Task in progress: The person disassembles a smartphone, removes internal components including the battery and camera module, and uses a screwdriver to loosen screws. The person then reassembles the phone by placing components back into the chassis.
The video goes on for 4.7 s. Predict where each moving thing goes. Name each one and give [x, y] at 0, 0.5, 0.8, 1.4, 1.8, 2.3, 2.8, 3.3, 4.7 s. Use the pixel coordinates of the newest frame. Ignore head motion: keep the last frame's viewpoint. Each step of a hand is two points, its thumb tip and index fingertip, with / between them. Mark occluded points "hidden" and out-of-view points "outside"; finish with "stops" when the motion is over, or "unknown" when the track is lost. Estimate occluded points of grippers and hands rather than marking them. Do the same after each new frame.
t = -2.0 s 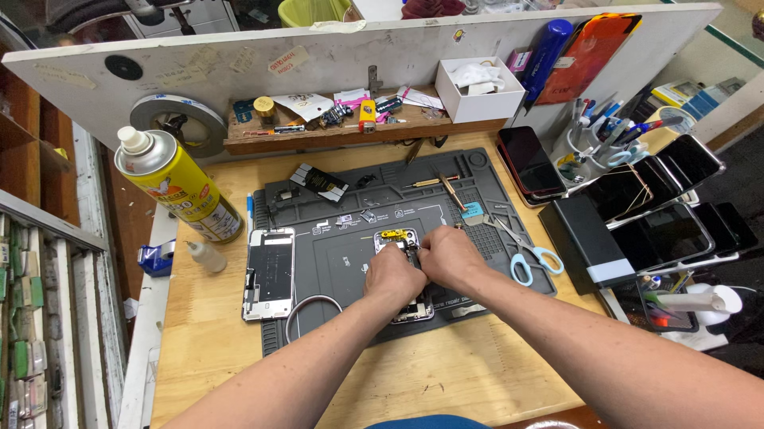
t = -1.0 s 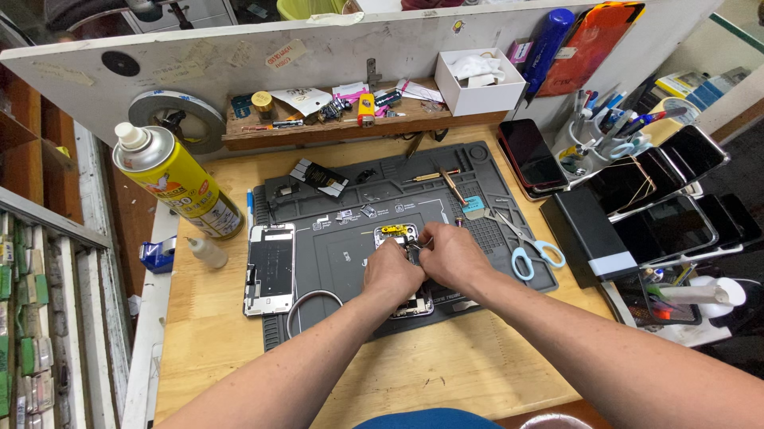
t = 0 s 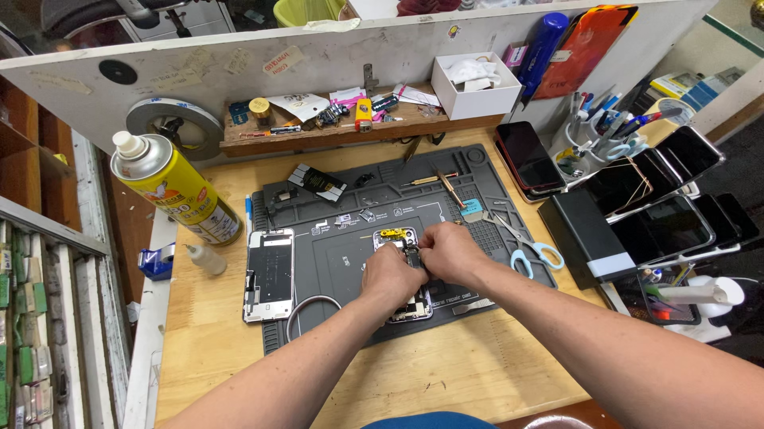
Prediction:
open smartphone chassis: [402, 274] [401, 274] [398, 274] [393, 273] [392, 262] [389, 266] [385, 271] stops
phone logic board: [412, 255] [411, 253] [406, 256] [405, 259] [406, 261] [394, 262] [378, 243] [363, 243] [356, 229]
metal tweezers: [421, 246] [421, 245] [435, 243] [439, 262] [442, 278] stops
left hand: [429, 277]/[404, 269] [424, 273]/[404, 263] [411, 276]/[395, 265] [404, 280]/[394, 265] [406, 281]/[394, 276] [392, 279]/[387, 272] [376, 260]/[365, 246] [360, 258]/[353, 245] [345, 251]/[345, 245]
right hand: [424, 252]/[422, 249] [421, 250]/[420, 256] [433, 248]/[439, 247] [428, 238]/[432, 228] [426, 231]/[429, 233] [423, 228]/[428, 228] [395, 231]/[394, 229] [385, 229]/[383, 229] [375, 217]/[372, 214]

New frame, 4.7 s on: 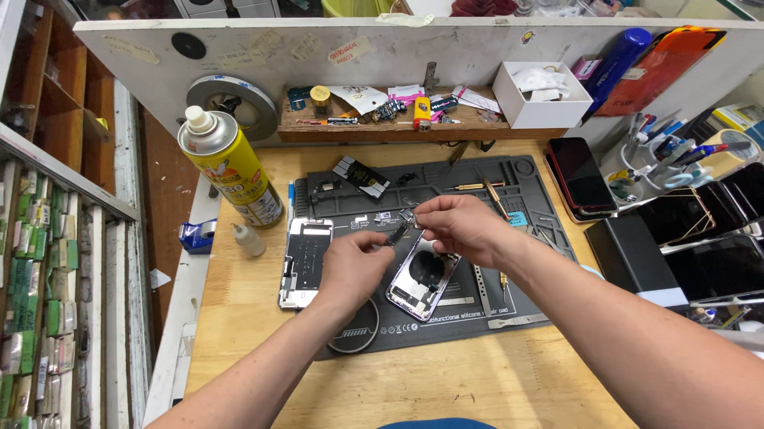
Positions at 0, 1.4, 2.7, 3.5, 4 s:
phone logic board: [400, 229] [396, 210] [427, 203] [426, 206] [339, 211]
left hand: [389, 250]/[387, 244] [385, 220]/[395, 227] [410, 221]/[410, 216] [406, 223]/[402, 206] [336, 220]/[328, 223]
right hand: [421, 219]/[416, 216] [422, 198]/[419, 198] [459, 183]/[440, 185] [460, 190]/[441, 191] [458, 212]/[448, 218]

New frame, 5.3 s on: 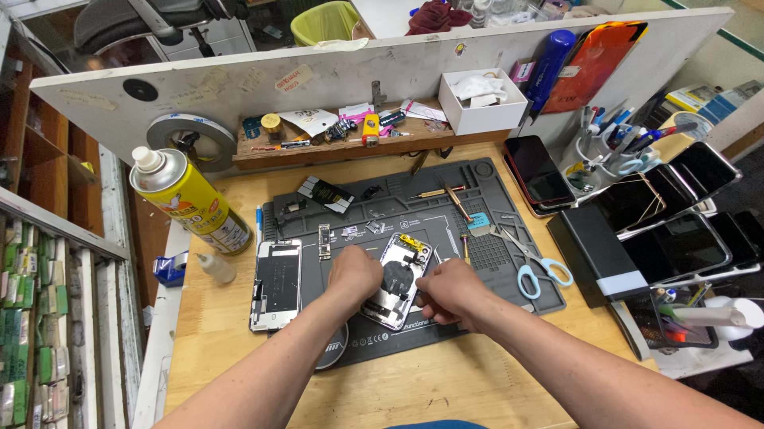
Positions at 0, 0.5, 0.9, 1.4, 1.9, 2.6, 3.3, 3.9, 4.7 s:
open smartphone chassis: [398, 280] [405, 257] [415, 247] [380, 242] [363, 230] [377, 233] [384, 248] [389, 253] [387, 258]
left hand: [375, 264]/[372, 263] [376, 247]/[387, 246] [381, 239]/[391, 235] [379, 240]/[384, 230] [366, 234]/[368, 217] [389, 247]/[386, 223] [382, 220]/[381, 211] [388, 222]/[387, 215] [383, 222]/[387, 219]
right hand: [419, 282]/[420, 294] [427, 249]/[412, 253] [441, 234]/[421, 230] [414, 231]/[401, 224] [398, 250]/[394, 247] [406, 231]/[409, 213] [404, 222]/[406, 205] [406, 219]/[404, 207] [402, 224]/[402, 214]

